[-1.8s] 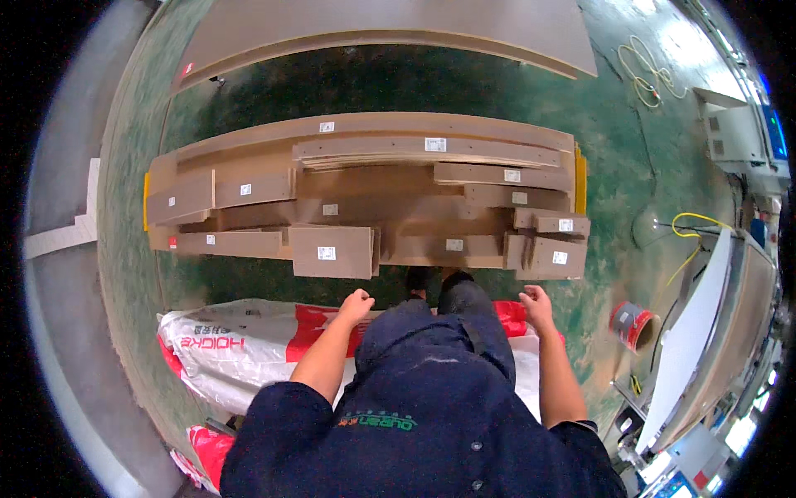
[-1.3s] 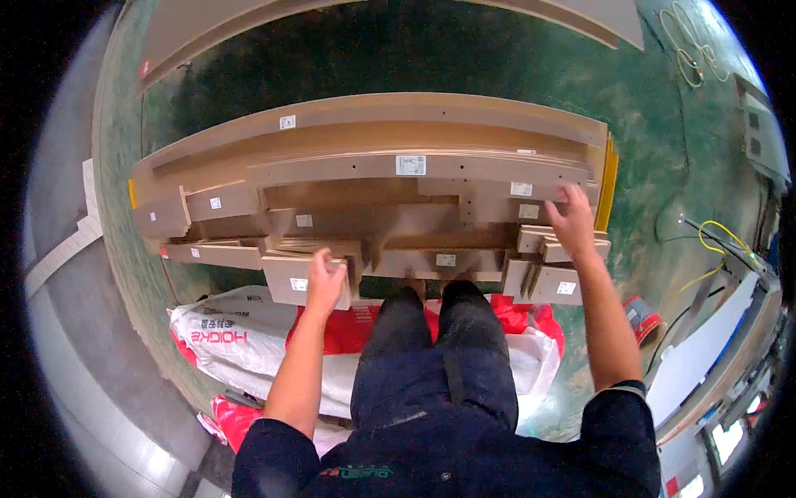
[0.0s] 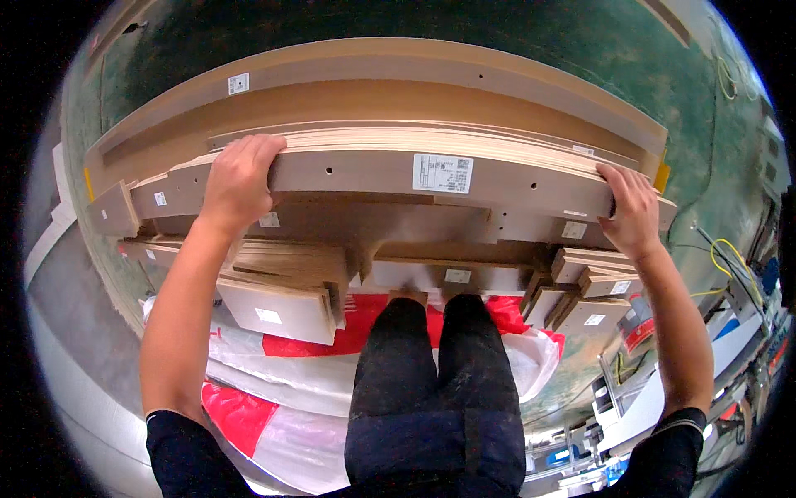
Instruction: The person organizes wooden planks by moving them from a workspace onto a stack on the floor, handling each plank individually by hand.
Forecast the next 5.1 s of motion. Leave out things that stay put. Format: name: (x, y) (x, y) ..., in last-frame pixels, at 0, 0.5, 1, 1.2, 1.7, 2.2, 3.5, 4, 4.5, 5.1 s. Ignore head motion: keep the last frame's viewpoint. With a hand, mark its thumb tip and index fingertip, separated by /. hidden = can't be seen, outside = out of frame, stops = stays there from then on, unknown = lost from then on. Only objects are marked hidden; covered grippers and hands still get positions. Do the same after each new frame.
bundle of long narrow drilled planks: (435, 172) (420, 82) (411, 90) (413, 93) (414, 98) (414, 100) (413, 114) (415, 106) stops
left hand: (263, 170)/(279, 143) (265, 110)/(277, 65) (288, 110)/(297, 78) (289, 114)/(302, 81) (293, 118)/(305, 87) (290, 118)/(306, 89) (324, 106)/(311, 102) (272, 180)/(288, 184) (273, 158)/(292, 142) (279, 165)/(288, 155)
right hand: (607, 213)/(603, 167) (597, 136)/(591, 96) (559, 131)/(550, 99) (562, 129)/(548, 100) (561, 131)/(548, 103) (559, 127)/(548, 103) (541, 124)/(548, 113) (612, 171)/(615, 161) (655, 195)/(650, 192) (604, 177)/(617, 148)

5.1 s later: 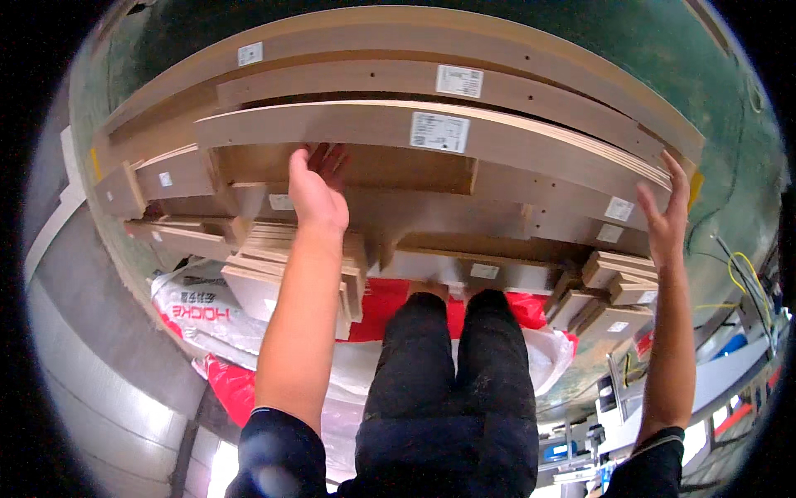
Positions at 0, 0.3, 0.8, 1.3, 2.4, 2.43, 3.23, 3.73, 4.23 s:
bundle of long narrow planks: (439, 129) (436, 129) (437, 90) (434, 91) (416, 132) (416, 130) (469, 97) (474, 95) (466, 94)
left hand: (294, 146)/(305, 134) (286, 150)/(286, 101) (263, 101)/(274, 63) (278, 102)/(286, 68) (271, 172)/(271, 136) (271, 171)/(271, 135) (309, 105)/(318, 67) (244, 75)/(219, 70) (218, 73)/(227, 85)
right hand: (651, 184)/(666, 156) (616, 194)/(613, 146) (628, 170)/(625, 127) (620, 171)/(616, 129) (616, 158)/(604, 107) (615, 156)/(604, 106) (635, 163)/(633, 124) (685, 157)/(683, 155) (677, 146)/(668, 149)

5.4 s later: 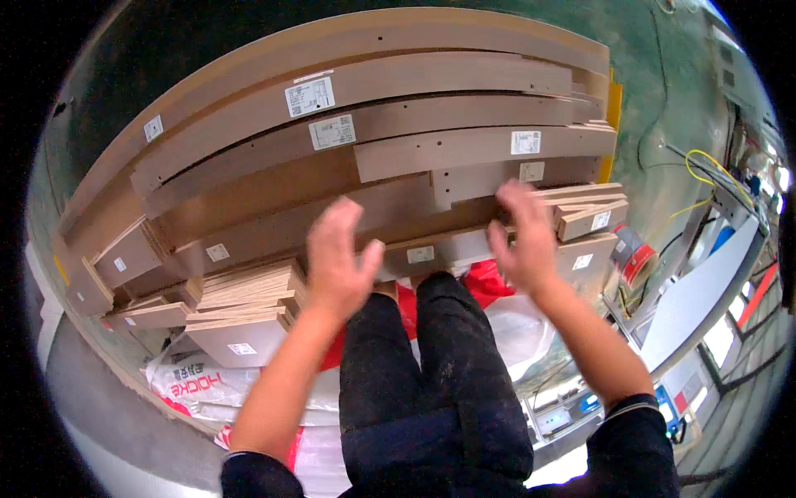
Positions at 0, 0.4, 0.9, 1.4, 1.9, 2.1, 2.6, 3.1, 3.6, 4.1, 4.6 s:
left hand: (375, 247)/(358, 211) (408, 322)/(402, 304) (356, 319)/(351, 317) (364, 270)/(353, 268) (391, 275)/(382, 263) (444, 255)/(430, 249) (589, 297)/(580, 283) (635, 252)/(629, 241) (681, 208)/(673, 198) (645, 169)/(637, 167) (679, 54)/(676, 53)
right hand: (498, 228)/(506, 191) (483, 357)/(486, 341) (492, 359)/(487, 350) (496, 359)/(493, 353) (470, 367)/(463, 361) (486, 356)/(479, 354) (567, 337)/(563, 332) (565, 333)/(560, 331) (676, 289)/(673, 284) (762, 255)/(761, 247) (780, 209)/(780, 207)

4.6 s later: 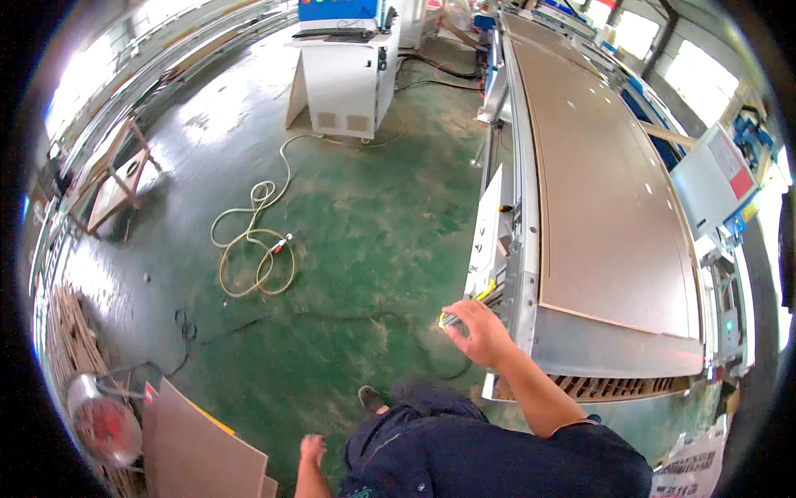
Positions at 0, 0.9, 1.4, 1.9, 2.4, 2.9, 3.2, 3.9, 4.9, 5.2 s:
left hand: (323, 441)/(323, 442) (291, 240)/(291, 243) (394, 135)/(390, 139) (407, 112)/(403, 115) (404, 121)/(403, 125) (450, 53)/(449, 56) (427, 71)/(424, 73) (436, 56)/(437, 57) (449, 53)/(448, 54) (458, 50)/(457, 49)
right hand: (452, 331)/(451, 312) (393, 111)/(394, 110) (463, 125)/(468, 127) (481, 88)/(484, 91) (478, 70)/(480, 73) (492, 45)/(490, 46) (503, 33)/(501, 34) (524, 34)/(523, 40) (487, 34)/(488, 39) (474, 72)/(473, 75)

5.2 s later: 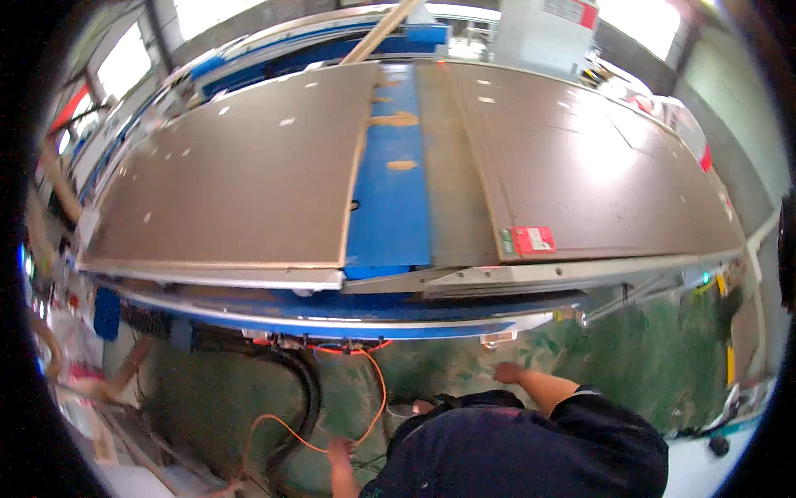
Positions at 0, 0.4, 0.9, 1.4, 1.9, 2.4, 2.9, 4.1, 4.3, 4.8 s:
left hand: (339, 438)/(343, 442) (403, 439)/(400, 441) (491, 377)/(488, 375) (588, 354)/(586, 353) (649, 322)/(644, 321) (652, 323)/(646, 323) (698, 311)/(695, 312) (741, 288)/(739, 290) (735, 278)/(733, 279) (728, 249)/(726, 250)
right hand: (494, 380)/(495, 380) (526, 386)/(524, 385) (574, 434)/(575, 432) (626, 437)/(622, 438) (663, 374)/(661, 377) (699, 345)/(697, 346) (682, 395)/(680, 397) (735, 338)/(735, 339) (736, 314)/(735, 315) (728, 236)/(727, 235)

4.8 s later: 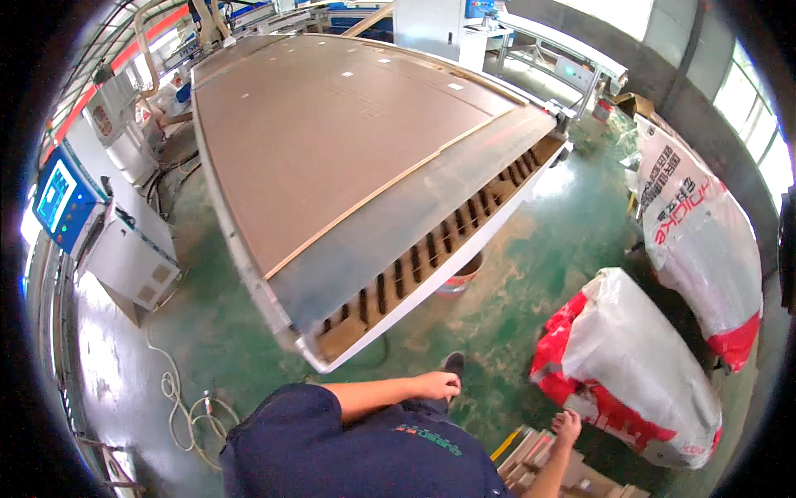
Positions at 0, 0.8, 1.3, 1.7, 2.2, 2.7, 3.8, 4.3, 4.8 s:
long wide brown panel: (358, 87) (358, 87) (358, 87) (358, 87) (358, 87) (370, 97) (377, 94) (400, 106) (403, 120)
short rectangular brown panel: (455, 90) (455, 90) (455, 90) (453, 85) (470, 88) stops
left hand: (457, 392)/(457, 389) (524, 194)/(523, 194) (446, 141)/(423, 124) (456, 135)/(435, 122) (441, 143)/(418, 142) (449, 143)/(426, 145) (460, 147)/(443, 152) (488, 186)/(475, 192) (483, 198)/(471, 199)
right hand: (566, 413)/(566, 409) (575, 213)/(573, 212) (487, 123)/(482, 113) (488, 126)/(483, 116) (511, 116)/(503, 107) (490, 132)/(479, 115) (496, 134)/(494, 123) (539, 160)/(536, 151) (550, 197)/(540, 199)

